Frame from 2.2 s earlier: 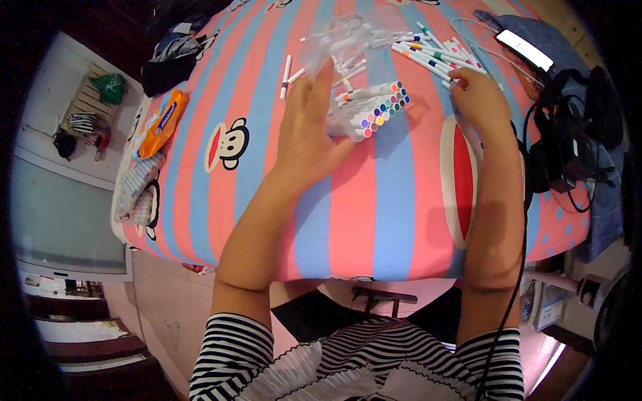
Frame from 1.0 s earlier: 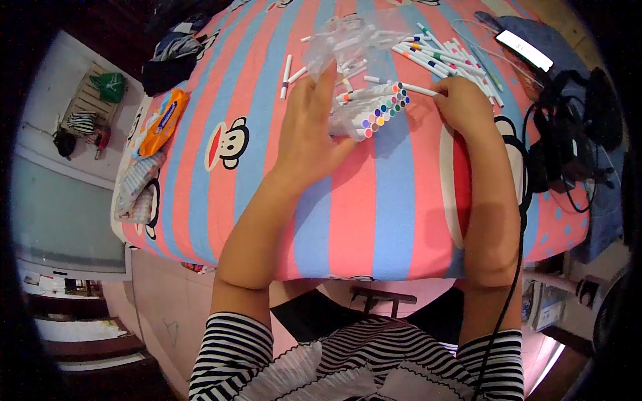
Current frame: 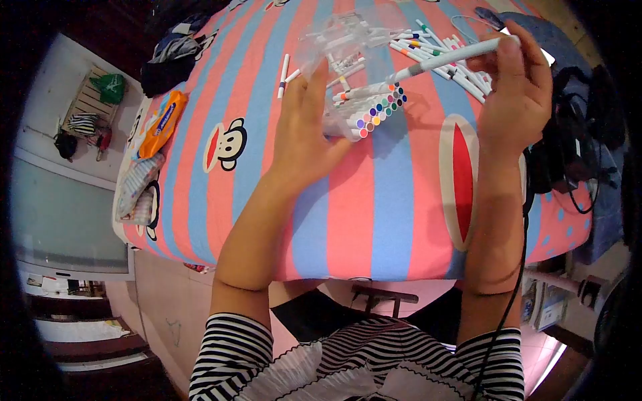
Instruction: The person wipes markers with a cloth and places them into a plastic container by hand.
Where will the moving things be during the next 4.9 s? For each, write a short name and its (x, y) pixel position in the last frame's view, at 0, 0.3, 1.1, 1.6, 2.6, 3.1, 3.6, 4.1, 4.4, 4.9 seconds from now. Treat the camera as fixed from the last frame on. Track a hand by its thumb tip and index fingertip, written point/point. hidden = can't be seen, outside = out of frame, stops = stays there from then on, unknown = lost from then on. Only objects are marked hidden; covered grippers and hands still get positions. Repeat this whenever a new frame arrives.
white marker with gray band: (446, 60) (407, 73) (365, 93) hidden hidden hidden hidden hidden hidden hidden
white marker with peach band: hidden hidden hidden hidden (437, 66) (454, 43) (413, 72) (376, 79) (369, 90) hidden
right hand: (509, 44)/(505, 27) (426, 60)/(428, 38) (456, 53)/(452, 45) (452, 76)/(447, 62) (447, 41)/(451, 26) (478, 39)/(498, 20) (424, 64)/(440, 40) (388, 80)/(384, 56) (403, 72)/(394, 60) (442, 77)/(442, 65)

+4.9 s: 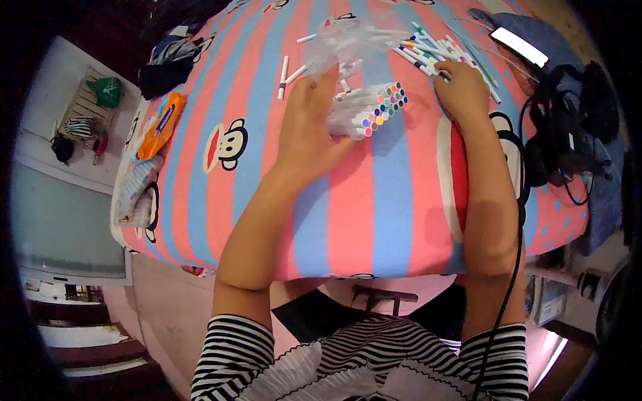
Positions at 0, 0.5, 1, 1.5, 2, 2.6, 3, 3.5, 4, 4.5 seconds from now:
white marker with navy band: (423, 65) (409, 71) (417, 71) (428, 72) (435, 62) (418, 72) (405, 74) (381, 79) (368, 90) hidden
white marker with black band: hidden hidden (457, 91) hidden hidden hidden hidden hidden hidden (447, 82)
left hand: (355, 130)/(327, 53) (351, 129)/(335, 60) (354, 127)/(327, 57) (353, 129)/(328, 58) (352, 130)/(330, 58) (358, 130)/(330, 57) (355, 130)/(332, 59) (356, 130)/(325, 55) (355, 129)/(331, 58) (354, 130)/(338, 62)
right hand: (438, 77)/(438, 65) (444, 67)/(443, 62) (387, 111)/(391, 100) (424, 72)/(423, 62) (438, 45)/(451, 25) (430, 67)/(460, 39) (411, 71)/(434, 41) (391, 81)/(403, 60) (405, 78)/(399, 63) (453, 82)/(448, 72)

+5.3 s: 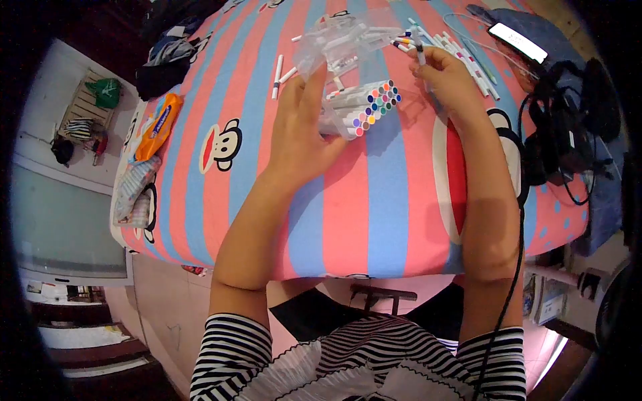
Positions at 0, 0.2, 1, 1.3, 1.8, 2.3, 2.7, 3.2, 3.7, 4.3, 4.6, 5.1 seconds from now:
clear plastic marker case: (353, 89) (353, 89) (353, 89) (353, 90) (351, 90) (352, 89) (350, 88) (334, 96) (331, 92) (332, 93) (341, 91) (329, 89)
white marker with black band: (422, 65) (403, 68) (416, 53) (445, 40) (356, 90) (350, 100) hidden hidden hidden hidden hidden hidden
left hand: (347, 128)/(318, 57) (344, 128)/(323, 59) (342, 128)/(323, 58) (345, 130)/(325, 61) (345, 127)/(312, 54) (344, 129)/(321, 60) (343, 132)/(318, 62) (332, 136)/(308, 56) (316, 133)/(303, 55) (317, 141)/(314, 65) (308, 141)/(312, 60) (316, 136)/(307, 60)
right hand: (416, 70)/(407, 54) (423, 83)/(421, 71) (421, 46)/(432, 22) (477, 35)/(506, 21) (379, 88)/(381, 71) (477, 35)/(457, 38) (360, 306)/(308, 304) outside outside outside outside outside

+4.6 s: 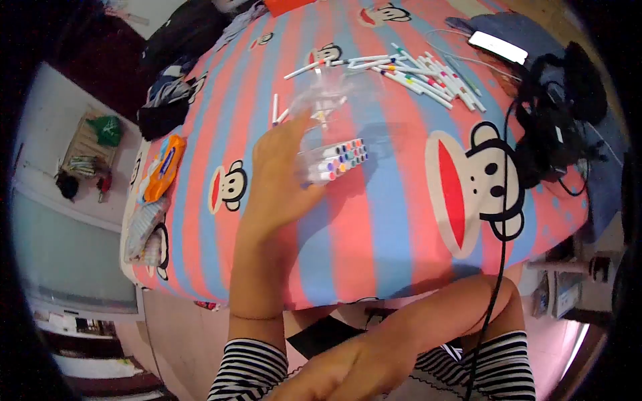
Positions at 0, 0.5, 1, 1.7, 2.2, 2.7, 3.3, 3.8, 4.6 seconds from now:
clear plastic marker case: (335, 130) (324, 130) (329, 120) (326, 115) (333, 120) stops
white marker with purple band: (401, 81) (401, 81) (404, 82) (427, 69) (383, 95) (357, 122) (334, 129) hidden hidden
white marker with lime band: (429, 92) (429, 92) (429, 92) (429, 92) hidden hidden hidden (422, 90) (390, 101)
left hand: (310, 179)/(306, 105) (317, 174)/(302, 104) (319, 168)/(294, 99) (322, 160)/(289, 95) (334, 162)/(305, 101) (330, 165)/(307, 101) (327, 165)/(303, 101) (327, 166)/(306, 100) (332, 156)/(294, 98)
right hand: outside outside (414, 89)/(417, 75) (448, 60)/(445, 60) (422, 67)/(411, 45) (366, 119)/(381, 92) (399, 82)/(397, 74) (446, 107)/(443, 99) (406, 103)/(404, 94)

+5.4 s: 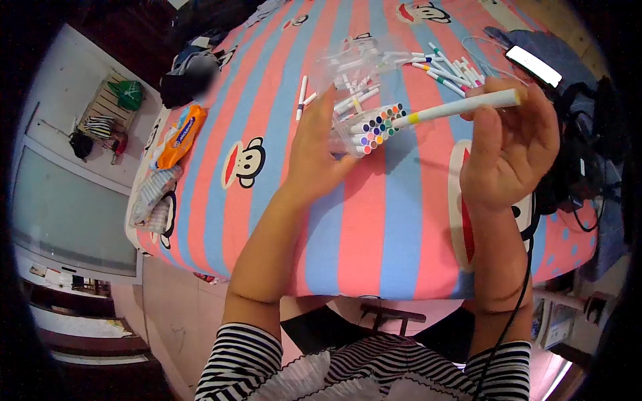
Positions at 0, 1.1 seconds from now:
white marker with lime band: (456, 107) (361, 128)
right hand: (478, 107)/(511, 78) (454, 81)/(450, 66)

